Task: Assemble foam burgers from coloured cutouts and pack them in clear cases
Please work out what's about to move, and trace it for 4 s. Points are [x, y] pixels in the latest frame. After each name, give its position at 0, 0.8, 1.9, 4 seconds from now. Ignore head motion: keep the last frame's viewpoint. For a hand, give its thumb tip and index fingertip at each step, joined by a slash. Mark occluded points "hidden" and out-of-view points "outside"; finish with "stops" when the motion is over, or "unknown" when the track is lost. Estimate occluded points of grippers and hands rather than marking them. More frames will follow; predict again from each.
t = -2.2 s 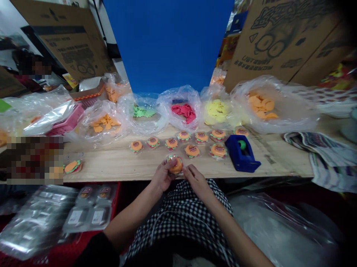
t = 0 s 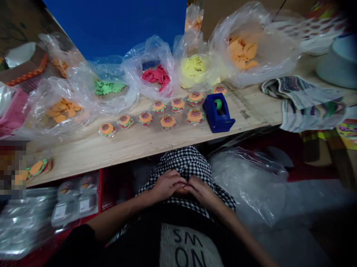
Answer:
foam burger in clear case: [183, 188] [182, 186] [182, 159] [144, 133]
left hand: [184, 185]/[190, 185] [183, 194]/[189, 182] [182, 157]/[181, 144] [137, 131]/[132, 131]
right hand: [186, 186]/[189, 192] [188, 181]/[191, 189] [195, 152]/[197, 162] [222, 132]/[221, 134]

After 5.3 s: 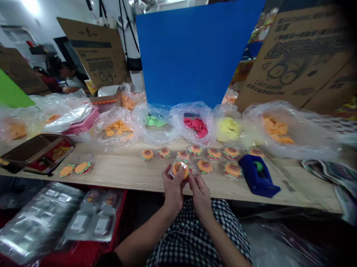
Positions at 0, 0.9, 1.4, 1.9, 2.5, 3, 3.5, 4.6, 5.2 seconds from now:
foam burger in clear case: [180, 170] [172, 171] [125, 154] [134, 151] stops
foam burger in clear case: [84, 168] [84, 168] [84, 168] [84, 168] [94, 175] [163, 180] [185, 180] [188, 179] [189, 180]
left hand: [180, 169]/[171, 166] [172, 169]/[163, 168] [128, 150]/[120, 150] [97, 154]/[99, 150] [102, 155]/[102, 155] [142, 166]/[140, 166] [178, 168]/[180, 168] [184, 172]/[185, 167] [187, 175]/[187, 168]
right hand: [190, 177]/[186, 180] [182, 175]/[179, 182] [178, 180]/[178, 180] [180, 185]/[182, 184] [183, 189]/[185, 188] [179, 191]/[179, 194] [193, 186]/[193, 191] [188, 187]/[188, 171] [189, 187]/[189, 172]

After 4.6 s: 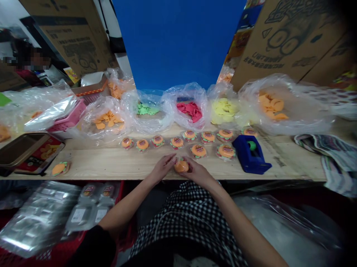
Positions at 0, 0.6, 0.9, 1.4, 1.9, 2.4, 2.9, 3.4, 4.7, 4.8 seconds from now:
foam burger in clear case: [181, 166] [182, 166] [183, 168] [183, 170] [192, 175] [198, 187] [195, 161] [199, 157] [208, 154] [208, 154]
left hand: [176, 160]/[177, 154] [179, 162]/[179, 156] [181, 164]/[176, 156] [185, 168]/[178, 160] [198, 179]/[192, 163] [206, 197]/[206, 166] [198, 158]/[190, 147] [201, 154]/[193, 148] [210, 152]/[201, 150] [210, 152]/[201, 149]
right hand: [181, 173]/[181, 158] [182, 173]/[182, 159] [190, 174]/[194, 159] [194, 165]/[191, 170] [204, 166]/[204, 175] [198, 172]/[197, 179] [210, 164]/[210, 174] [213, 162]/[210, 170] [213, 167]/[210, 172] [214, 167]/[210, 172]

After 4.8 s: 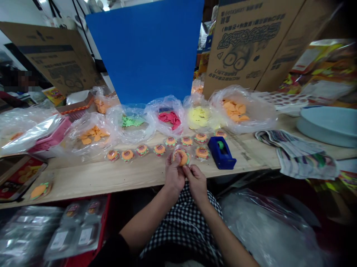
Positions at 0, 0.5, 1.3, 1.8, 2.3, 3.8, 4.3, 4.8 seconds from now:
foam burger in clear case: [180, 157] [175, 162] [178, 166] [179, 171] [172, 170] [147, 165] stops
foam burger in clear case: [40, 191] [40, 191] [40, 191] [40, 191] [40, 191] hidden [70, 184] [96, 179]
left hand: [179, 156]/[174, 154] [175, 160]/[171, 155] [178, 163]/[175, 157] [181, 171]/[175, 161] [172, 169]/[166, 161] unknown
right hand: [184, 168]/[183, 173] [226, 153]/[230, 157] [231, 165]/[231, 169] [189, 166]/[192, 172] [196, 164]/[196, 165] [147, 171]/[150, 175] unknown

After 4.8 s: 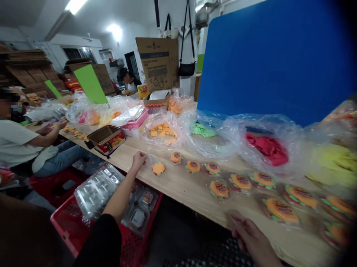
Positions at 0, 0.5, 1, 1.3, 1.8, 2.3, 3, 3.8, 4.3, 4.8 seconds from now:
foam burger in clear case: [158, 168] [202, 196] [217, 203] [218, 203] [290, 247] hidden hidden hidden hidden hidden
left hand: [147, 157]/[146, 155] [172, 178]/[171, 173] [198, 192]/[200, 183] [203, 198]/[196, 186] [236, 228]/[225, 204] outside/[277, 242] [307, 254]/[282, 220] outside/[302, 236] [323, 258]/[300, 230] outside/[325, 245]
right hand: [231, 218]/[230, 216] [205, 203]/[202, 206] [207, 200]/[207, 208] [211, 201]/[208, 207] [240, 212]/[238, 220] [262, 234]/[265, 243] [316, 241]/[300, 243] [343, 265]/outside [349, 266]/outside outside

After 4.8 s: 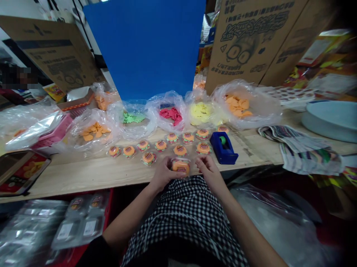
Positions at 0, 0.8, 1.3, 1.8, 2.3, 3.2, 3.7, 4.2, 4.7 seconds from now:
foam burger in clear case: [180, 167] [189, 168] [192, 176] [185, 164] [184, 162] [186, 162] [181, 159] [183, 165] [180, 162]
left hand: [186, 175]/[181, 161] [192, 177]/[187, 159] [198, 188]/[198, 169] [189, 162]/[189, 155] [186, 158]/[187, 154] [188, 158]/[188, 150] [183, 155]/[181, 150] [184, 160]/[184, 157] [181, 158]/[180, 152]
right hand: [197, 160]/[195, 162] [201, 167]/[199, 168] [194, 168]/[197, 174] unknown

